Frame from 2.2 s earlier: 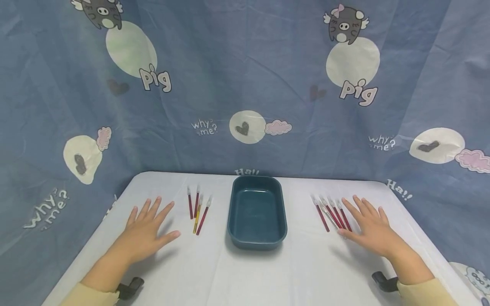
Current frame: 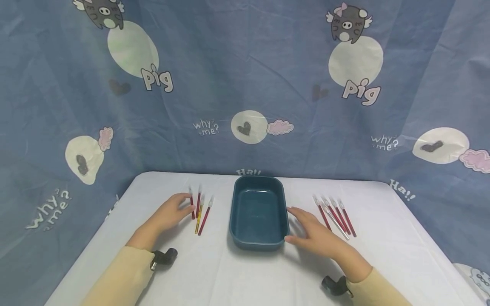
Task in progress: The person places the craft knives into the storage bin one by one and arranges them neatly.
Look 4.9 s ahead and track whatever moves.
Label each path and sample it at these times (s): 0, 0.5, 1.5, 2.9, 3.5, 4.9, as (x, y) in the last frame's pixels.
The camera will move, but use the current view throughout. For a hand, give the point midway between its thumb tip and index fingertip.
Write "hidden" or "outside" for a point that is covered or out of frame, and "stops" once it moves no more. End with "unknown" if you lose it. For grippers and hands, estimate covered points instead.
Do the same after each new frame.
red craft knife: (191, 203) (191, 203) (188, 203) (184, 202) (189, 196) (231, 196)
left hand: (186, 200) (186, 197) (185, 198) (178, 196) (183, 190) (226, 190)

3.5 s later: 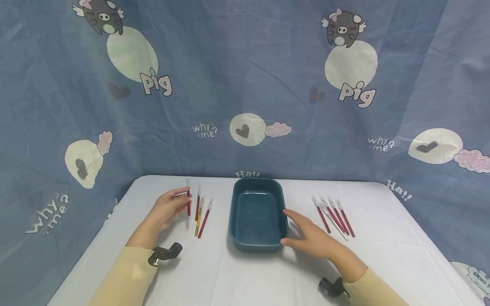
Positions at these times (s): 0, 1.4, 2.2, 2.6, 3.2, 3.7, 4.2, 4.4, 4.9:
red craft knife: (188, 199) (230, 198) (255, 203) (262, 205) (272, 210) (272, 213) (274, 214) stops
left hand: (182, 193) (225, 192) (250, 197) (257, 200) (267, 205) (267, 210) stops

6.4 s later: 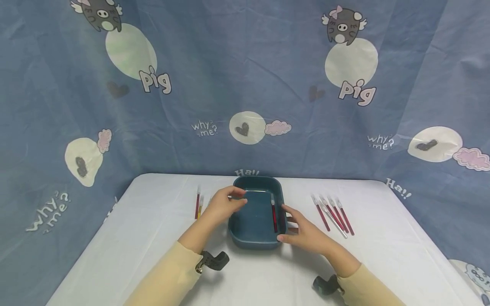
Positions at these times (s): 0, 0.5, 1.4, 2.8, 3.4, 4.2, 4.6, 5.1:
red craft knife: (198, 202) (198, 202) (198, 202) (196, 203) (195, 204) (198, 197) (209, 197) (227, 197)
left hand: (239, 196) (218, 194) (193, 195) (193, 202) (190, 200) (193, 195) (204, 194) (222, 194)

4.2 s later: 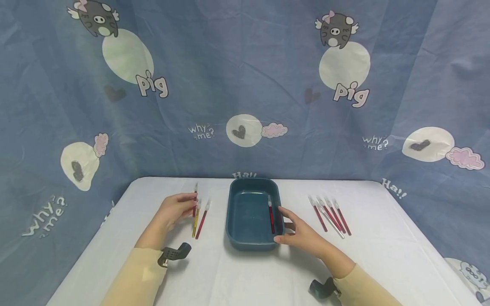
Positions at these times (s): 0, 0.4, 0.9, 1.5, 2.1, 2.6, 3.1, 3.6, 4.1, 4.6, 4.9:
red craft knife: (195, 200) (206, 199) (224, 199) (244, 200) (258, 205) (265, 210) (265, 213) stops
left hand: (190, 197) (201, 196) (219, 196) (238, 198) (254, 204) (260, 209) (261, 211) (261, 212) (261, 208) (257, 199) (254, 197)

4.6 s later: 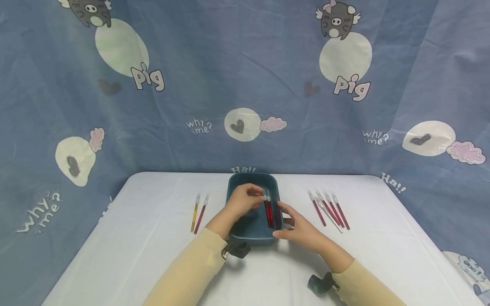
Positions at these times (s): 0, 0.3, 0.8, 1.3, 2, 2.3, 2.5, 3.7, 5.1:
left hand: (255, 194) (253, 193) (235, 194) (215, 194) (193, 199) (192, 204) (193, 206) (190, 207) (194, 199)

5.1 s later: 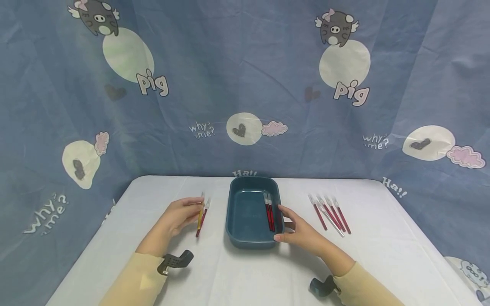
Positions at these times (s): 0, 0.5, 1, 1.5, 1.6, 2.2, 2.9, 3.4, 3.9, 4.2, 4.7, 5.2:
gold craft knife: (201, 212) (213, 209) (230, 205) (246, 204) (251, 204) (260, 204) (262, 209) (262, 212) stops
left hand: (196, 202) (208, 200) (225, 197) (241, 197) (245, 197) (254, 197) (257, 204) (257, 208) (256, 208) (256, 208) (257, 201) (255, 200)

